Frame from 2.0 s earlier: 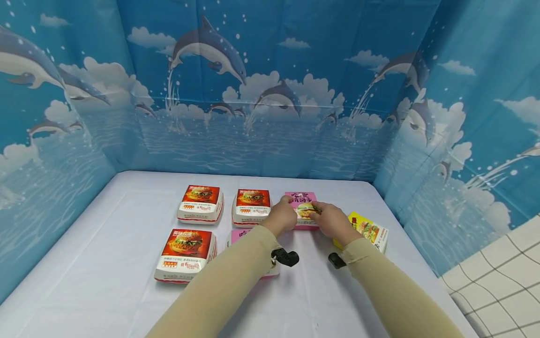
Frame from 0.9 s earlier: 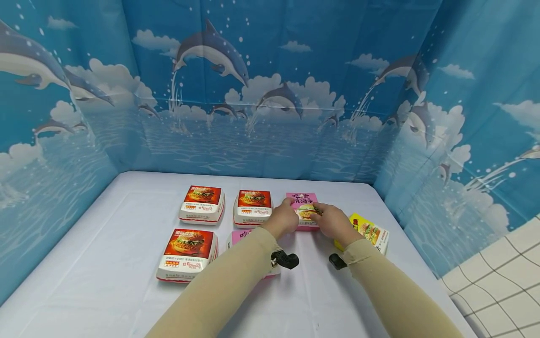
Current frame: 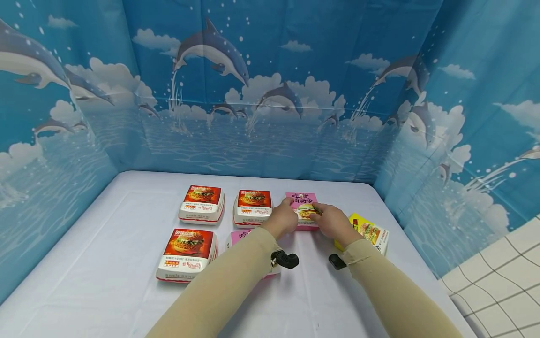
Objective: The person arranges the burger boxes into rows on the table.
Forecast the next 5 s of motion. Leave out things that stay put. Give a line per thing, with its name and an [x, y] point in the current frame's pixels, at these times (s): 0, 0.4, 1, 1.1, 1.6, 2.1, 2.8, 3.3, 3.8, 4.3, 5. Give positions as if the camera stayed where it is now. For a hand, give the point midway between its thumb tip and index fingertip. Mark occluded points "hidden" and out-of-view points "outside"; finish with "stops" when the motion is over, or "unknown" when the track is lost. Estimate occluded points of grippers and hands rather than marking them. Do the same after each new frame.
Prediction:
left hand: [301, 207] [301, 207] [301, 208] [301, 207] [301, 207] [301, 208] [302, 209] [302, 206] [282, 206] [267, 221] [292, 228]

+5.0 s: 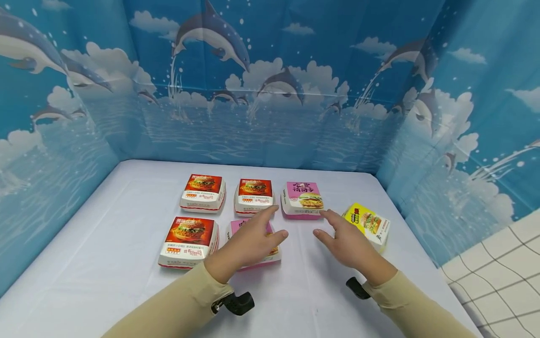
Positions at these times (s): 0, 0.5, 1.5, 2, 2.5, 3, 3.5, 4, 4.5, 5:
yellow burger box: [367, 225] [360, 227] [365, 228] [364, 228] [360, 224] [346, 228] [332, 233] [329, 238] [325, 242] [323, 243]
left hand: [292, 218] [325, 220] [362, 229] [358, 228] [353, 225] [339, 223] [328, 226] [325, 230] stops
right hand: [324, 222] [371, 216] [383, 222] [383, 222] [380, 218] [366, 224] [354, 228] [350, 233] [347, 238] [343, 236]

